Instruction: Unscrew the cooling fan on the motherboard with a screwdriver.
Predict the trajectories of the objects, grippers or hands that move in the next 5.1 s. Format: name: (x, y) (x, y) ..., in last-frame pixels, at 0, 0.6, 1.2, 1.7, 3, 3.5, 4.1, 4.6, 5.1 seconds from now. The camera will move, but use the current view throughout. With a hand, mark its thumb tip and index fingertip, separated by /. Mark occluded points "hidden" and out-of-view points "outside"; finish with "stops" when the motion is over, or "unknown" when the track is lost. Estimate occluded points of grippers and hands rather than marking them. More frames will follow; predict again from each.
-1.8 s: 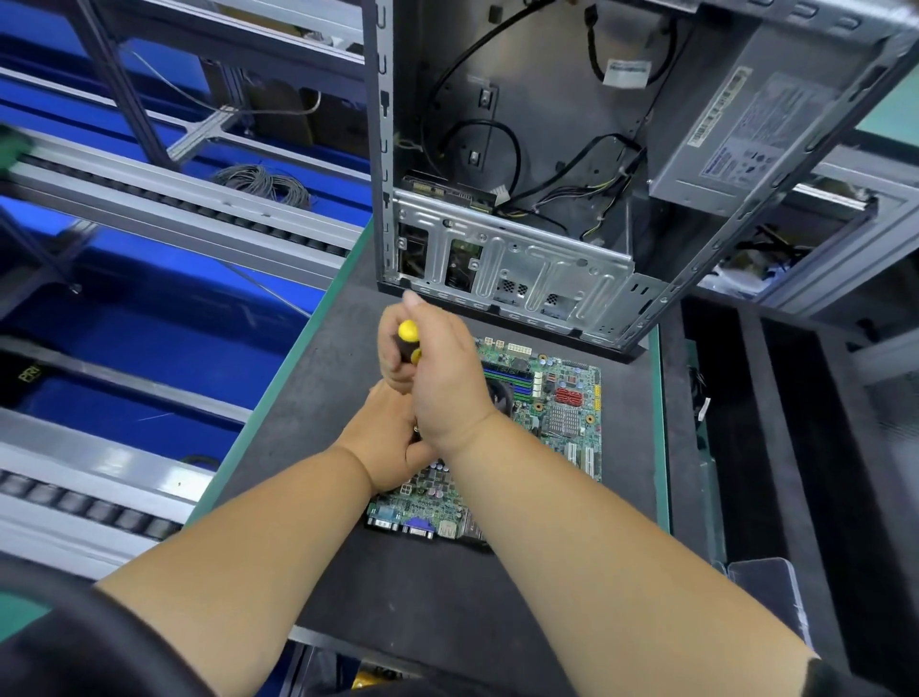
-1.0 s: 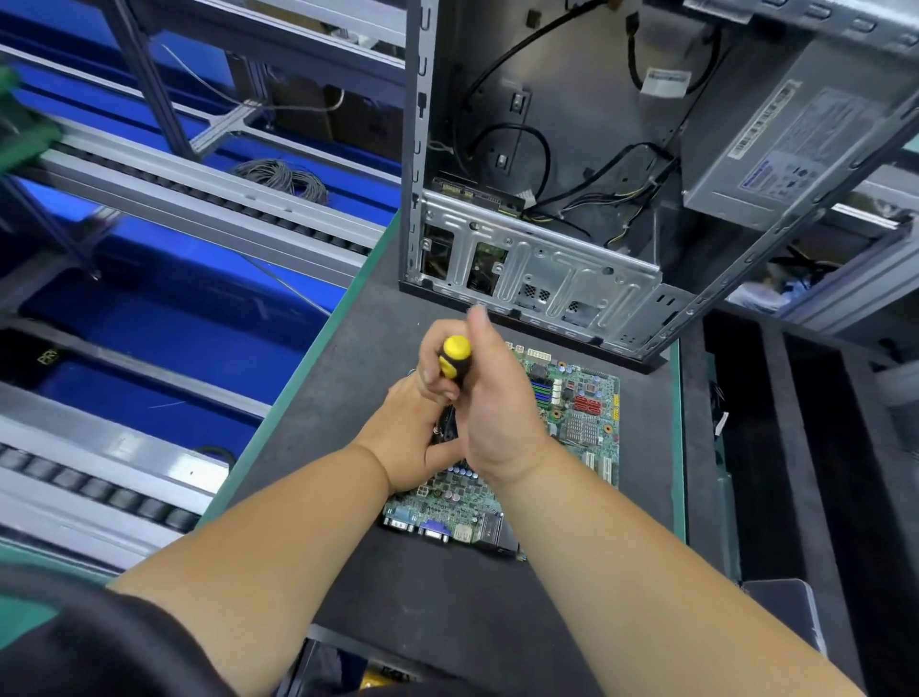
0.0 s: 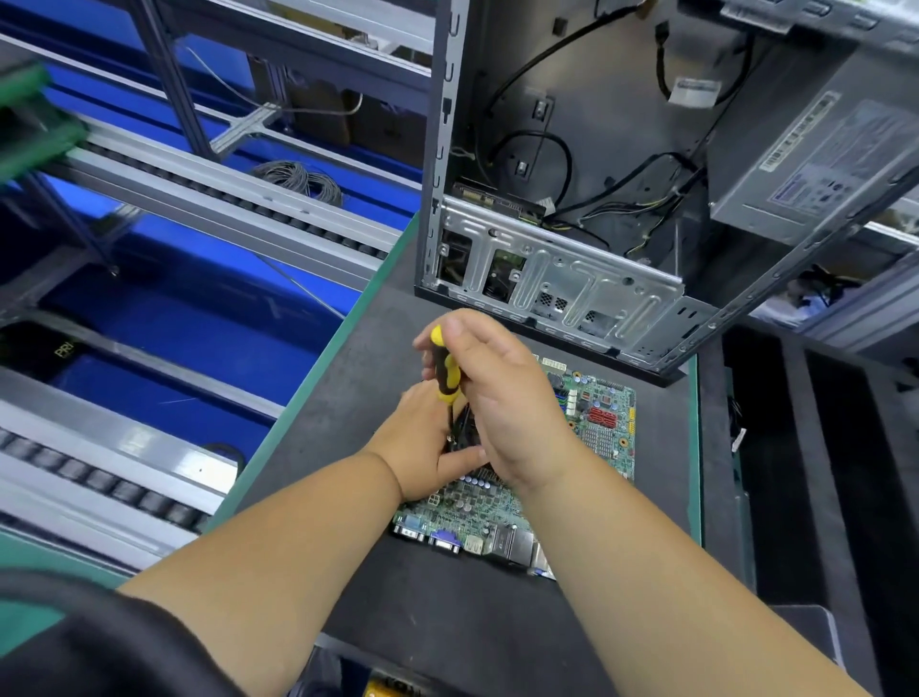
yellow and black screwdriver: (448, 379) (464, 378) (541, 411) (547, 405) (499, 340) (484, 340) (491, 340) (455, 353) (479, 347)
black cooling fan with heatsink: (481, 431) (481, 431) (495, 431) (502, 427) stops
left hand: (487, 444)/(483, 408) (494, 439)/(489, 400) (496, 488)/(471, 364) (497, 486)/(476, 372) (494, 441)/(474, 374) (491, 432)/(477, 367) (486, 435)/(474, 376) (491, 431)/(482, 394) (485, 436)/(477, 376)
right hand: (439, 331)/(423, 352) (441, 320)/(444, 389) (483, 475)/(497, 397) (489, 465)/(495, 395) (506, 293)/(493, 324) (491, 287)/(474, 310) (486, 299)/(483, 326) (454, 301)/(430, 332) (482, 291)/(474, 312)

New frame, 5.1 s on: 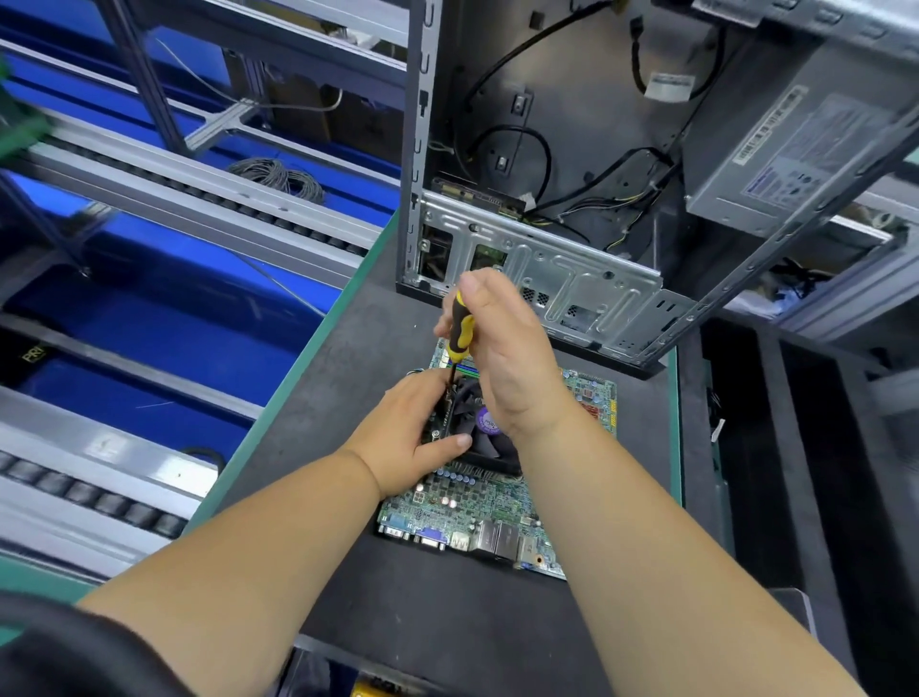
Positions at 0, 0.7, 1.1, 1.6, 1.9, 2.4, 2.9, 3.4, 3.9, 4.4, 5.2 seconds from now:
yellow and black screwdriver: (459, 342) (450, 330) (463, 340) (462, 335) (450, 344) (471, 327) (468, 342) (453, 340) (450, 343) (493, 321) (528, 392)
left hand: (469, 432)/(460, 372) (461, 427)/(463, 398) (472, 429)/(464, 387) (468, 430)/(460, 384) (472, 428)/(463, 386) (471, 429)/(465, 385) (470, 431)/(461, 382) (469, 431)/(456, 394) (473, 428)/(461, 391) (471, 435)/(460, 375) (451, 411)/(439, 353)
right hand: (462, 285)/(454, 307) (456, 280)/(444, 323) (470, 279)/(467, 306) (470, 262)/(445, 306) (446, 284)/(443, 304) (498, 260)/(454, 299) (477, 289)/(464, 303) (437, 285)/(425, 311) (453, 282)/(427, 308) (535, 228)/(490, 298) (466, 467)/(487, 402)

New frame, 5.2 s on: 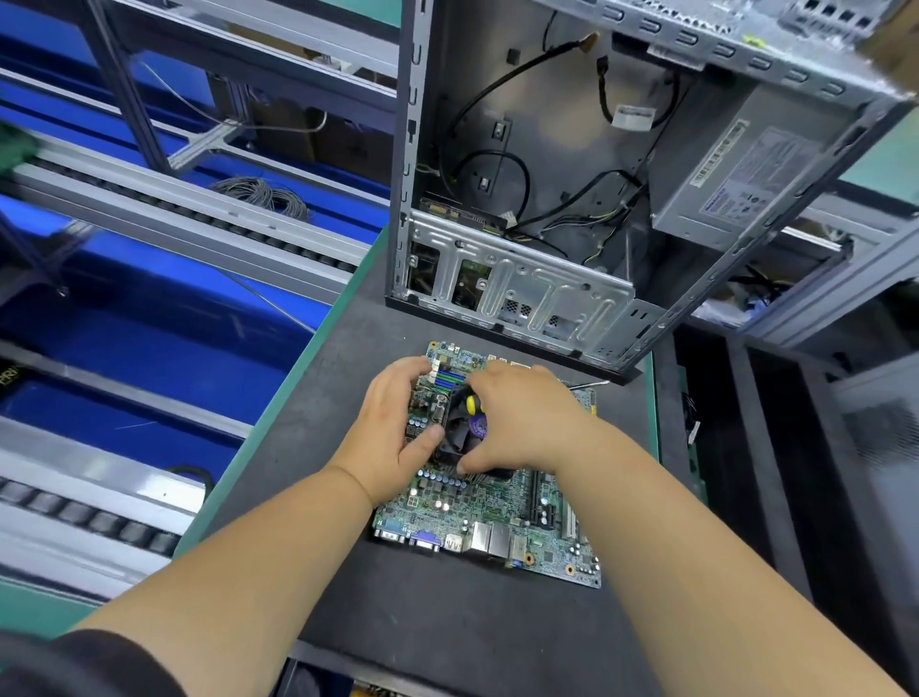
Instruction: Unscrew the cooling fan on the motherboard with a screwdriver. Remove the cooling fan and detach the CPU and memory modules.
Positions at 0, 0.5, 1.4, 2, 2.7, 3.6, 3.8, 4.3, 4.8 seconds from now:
yellow and black screwdriver: (514, 397) (540, 386) (804, 428) outside outside outside (910, 499) (710, 485) (670, 483)
black cooling fan with heatsink: (477, 430) (496, 411) (673, 424) (823, 500) (832, 504) (823, 516) stops
left hand: (443, 416)/(429, 362) (461, 444)/(429, 366) (681, 478)/(654, 375) (860, 554)/(800, 440) (852, 550)/(837, 465) (851, 541)/(854, 502) (813, 510)/(809, 487) (649, 461)/(656, 453) (569, 437)/(581, 427)
right hand: (458, 469)/(476, 408) (477, 446)/(485, 370) (759, 384)/(742, 375) outside outside outside (878, 517)/(869, 503) (688, 503)/(696, 499) (658, 493)/(670, 487)

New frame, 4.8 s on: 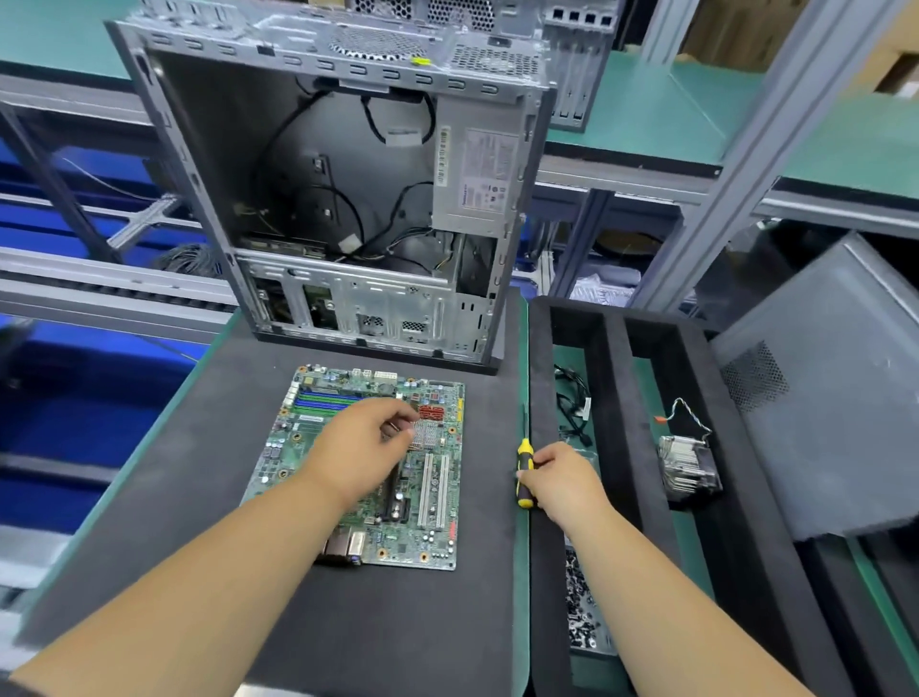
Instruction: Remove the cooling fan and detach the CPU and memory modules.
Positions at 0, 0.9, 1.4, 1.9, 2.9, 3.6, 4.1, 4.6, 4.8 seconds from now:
left hand: (409, 431)/(419, 420) (318, 455)/(329, 433) (328, 461)/(336, 425) (329, 460)/(339, 426) (330, 459)/(341, 424) (287, 451)/(297, 422) (302, 465)/(306, 440) stops
right hand: (520, 470)/(532, 462) (383, 458)/(386, 445) (329, 477)/(348, 427) (336, 475)/(345, 434) (355, 403)/(359, 423) (317, 461)/(328, 433) (311, 465)/(320, 443) stops

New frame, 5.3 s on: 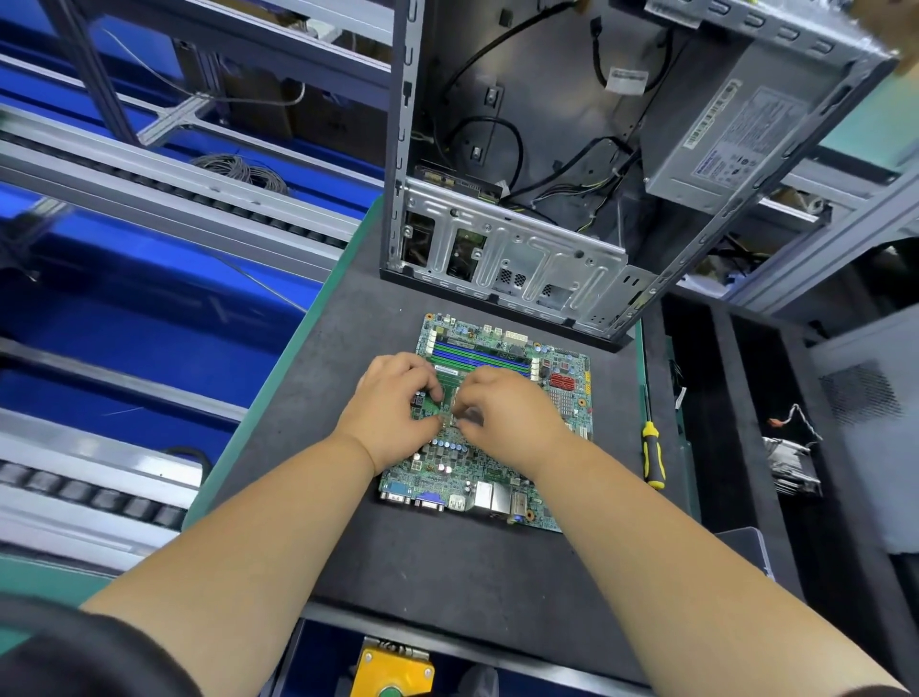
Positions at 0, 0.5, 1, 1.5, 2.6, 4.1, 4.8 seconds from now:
left hand: (436, 420)/(438, 402) (434, 422)/(435, 408) (434, 421)/(435, 410) (462, 420)/(467, 384) (475, 422)/(481, 398) (459, 434)/(467, 399) (431, 420)/(436, 395)
right hand: (459, 421)/(454, 415) (460, 425)/(458, 418) (457, 424)/(454, 414) (494, 437)/(510, 377) (480, 427)/(489, 395) (495, 373)/(477, 370) (454, 416)/(457, 392)

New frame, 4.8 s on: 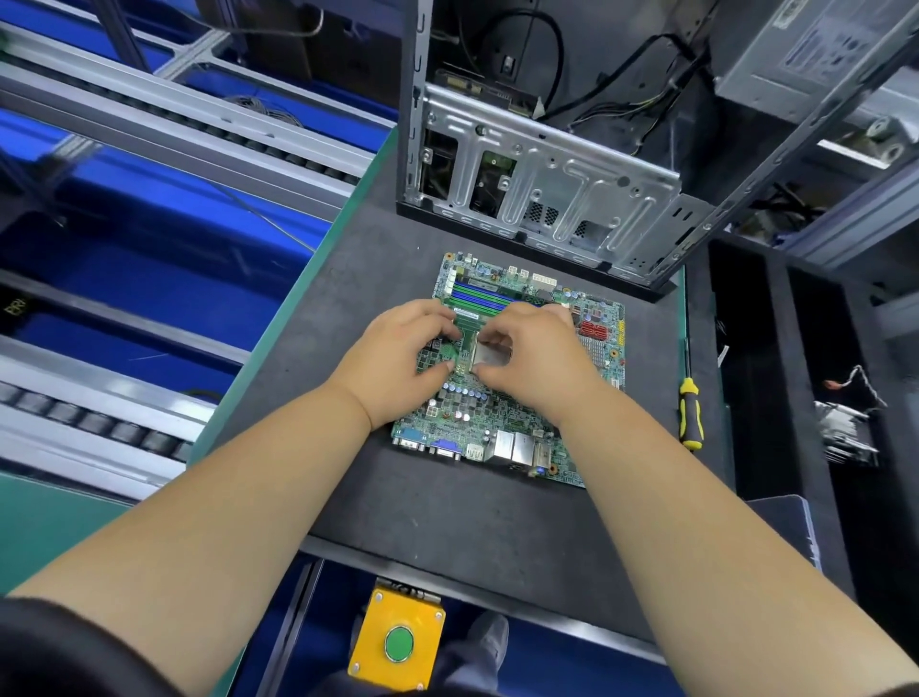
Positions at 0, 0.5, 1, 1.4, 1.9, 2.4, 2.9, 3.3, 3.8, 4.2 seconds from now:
yellow and black screwdriver: (689, 395) (689, 395) (689, 395) (689, 395) (689, 395) (689, 395) (689, 395) (689, 395) (683, 414) (683, 467)
square CPU chip: (491, 356) (491, 356) (492, 355) (492, 355) (497, 338) (537, 299) (645, 333) (724, 334) (721, 357) (691, 349)
left hand: (449, 364)/(455, 337) (446, 364)/(453, 344) (445, 365)/(451, 347) (448, 365)/(454, 346) (448, 333)/(461, 320) (526, 298)/(531, 299) (651, 333)/(639, 331) (705, 367)/(719, 366) (716, 421)/(702, 394) (722, 443)/(704, 438)
right hand: (473, 360)/(478, 335) (470, 367)/(476, 340) (472, 373)/(476, 330) (476, 371)/(481, 335) (481, 354)/(485, 312) (545, 324)/(560, 276) (646, 351)/(652, 307) (717, 349)/(729, 317) (718, 366)/(724, 341) (692, 360)/(693, 332)

